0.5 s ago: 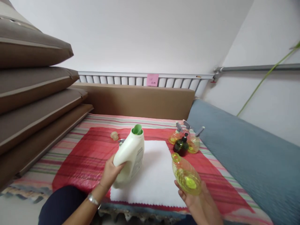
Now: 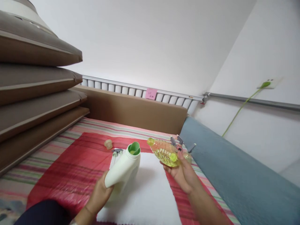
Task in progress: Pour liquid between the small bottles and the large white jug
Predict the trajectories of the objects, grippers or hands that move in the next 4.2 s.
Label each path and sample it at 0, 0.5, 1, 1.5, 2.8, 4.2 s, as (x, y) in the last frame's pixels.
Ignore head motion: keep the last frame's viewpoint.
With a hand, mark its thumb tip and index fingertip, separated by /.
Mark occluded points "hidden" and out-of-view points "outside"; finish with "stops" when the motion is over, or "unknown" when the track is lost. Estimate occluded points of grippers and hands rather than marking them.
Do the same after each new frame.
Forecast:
large white jug with green spout: (123, 170) (130, 170) stops
ribbed yellow clear bottle: (165, 153) (168, 146) (169, 143) (169, 142) (169, 139) (160, 134)
left hand: (114, 180)/(115, 173) (120, 179)/(122, 175) (121, 175)/(124, 173) (121, 176)/(124, 173) (121, 176)/(123, 173) (120, 178)/(123, 176)
right hand: (177, 151)/(170, 148) (181, 142)/(175, 140) (179, 139)/(175, 136) (178, 138)/(175, 136) (177, 134)/(176, 132) (160, 138)/(160, 119)

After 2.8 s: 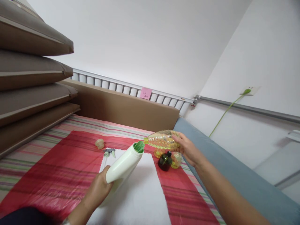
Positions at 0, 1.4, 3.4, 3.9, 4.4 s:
large white jug with green spout: (123, 170) (122, 170) (132, 155) stops
ribbed yellow clear bottle: (163, 140) (154, 135) hidden hidden (134, 193)
grey and green trigger spray head with tube: (109, 152) (109, 152) (109, 152) (110, 152) (83, 154)
left hand: (111, 178)/(115, 175) (111, 180)/(114, 177) (111, 150)/(109, 149) (108, 150)/(106, 149) (84, 157)/(87, 156)
right hand: (171, 135)/(170, 133) (154, 139)/(155, 120) unknown

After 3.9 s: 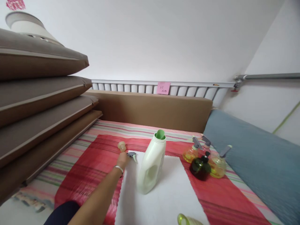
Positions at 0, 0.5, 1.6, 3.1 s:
ribbed yellow clear bottle: hidden (161, 209) (155, 212) outside
grey and green trigger spray head with tube: (131, 156) (105, 159) (120, 182) (118, 191)
left hand: (129, 153)/(127, 152) (107, 162)/(109, 162) (134, 187)/(133, 183) (135, 198)/(132, 186)

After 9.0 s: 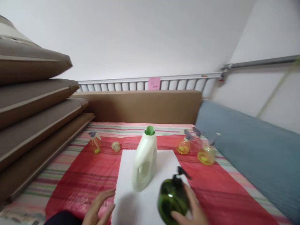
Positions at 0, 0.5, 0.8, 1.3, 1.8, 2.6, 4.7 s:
dark green bottle with label: hidden outside outside outside outside outside (198, 221)
black pump head with tube: hidden (124, 189) (102, 192) (100, 195) (97, 199) (87, 192) (133, 170)
left hand: (111, 207)/(113, 193) (134, 198)/(138, 196) (115, 199)/(121, 197) (112, 200)/(117, 196) (111, 204)/(115, 200) (96, 188)/(101, 184) (137, 169)/(136, 163)

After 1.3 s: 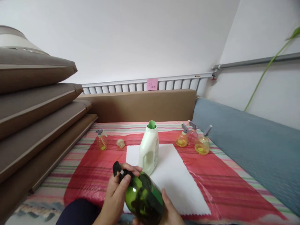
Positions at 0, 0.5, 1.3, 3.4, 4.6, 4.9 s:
large white jug with green spout: (149, 149) (149, 149) (149, 149) (150, 152) (150, 157) (150, 156)
dark green bottle with label: (143, 198) (146, 198) (147, 197) (194, 189) (189, 131) (187, 130)
black pump head with tube: (119, 170) (118, 172) (110, 167) (139, 159) (143, 162) (144, 162)
left hand: (128, 172)/(132, 171) (128, 175)/(131, 173) (117, 163)/(118, 162) (143, 157)/(141, 153) (141, 162)/(143, 146) (141, 162)/(144, 146)
right hand: (164, 192)/(141, 186) (167, 200)/(150, 182) (165, 201)/(154, 181) (215, 188)/(202, 183) (198, 123)/(192, 124) (194, 122)/(190, 123)

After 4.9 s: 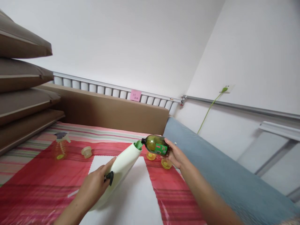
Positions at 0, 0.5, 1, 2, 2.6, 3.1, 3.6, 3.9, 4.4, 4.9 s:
large white jug with green spout: (118, 171) (119, 171) (119, 171) (119, 171) (119, 171) (118, 171) (118, 172) (119, 172) (111, 172) (117, 161)
dark green bottle with label: (157, 145) (157, 143) (157, 142) (156, 140) (153, 137) (141, 137) (142, 138) (142, 138) (155, 162) (165, 192)
black pump head with tube: (109, 178) (110, 177) (110, 177) (110, 177) (110, 177) (109, 179) (109, 180) (109, 181) (96, 175) (103, 163)
left hand: (106, 178)/(114, 158) (107, 176)/(115, 158) (109, 175)/(116, 157) (109, 175)/(115, 158) (108, 176)/(115, 158) (107, 177)/(115, 159) (107, 179)/(114, 160) (106, 181)/(115, 160) (97, 173)/(97, 170) (109, 163)/(105, 163)
right hand: (164, 138)/(161, 139) (163, 136)/(161, 138) (162, 135)/(161, 137) (159, 132)/(158, 131) (152, 132)/(154, 125) (139, 140)/(139, 125) (140, 140)/(139, 125) (141, 141)/(140, 126) (164, 157)/(160, 152) (176, 188)/(170, 181)

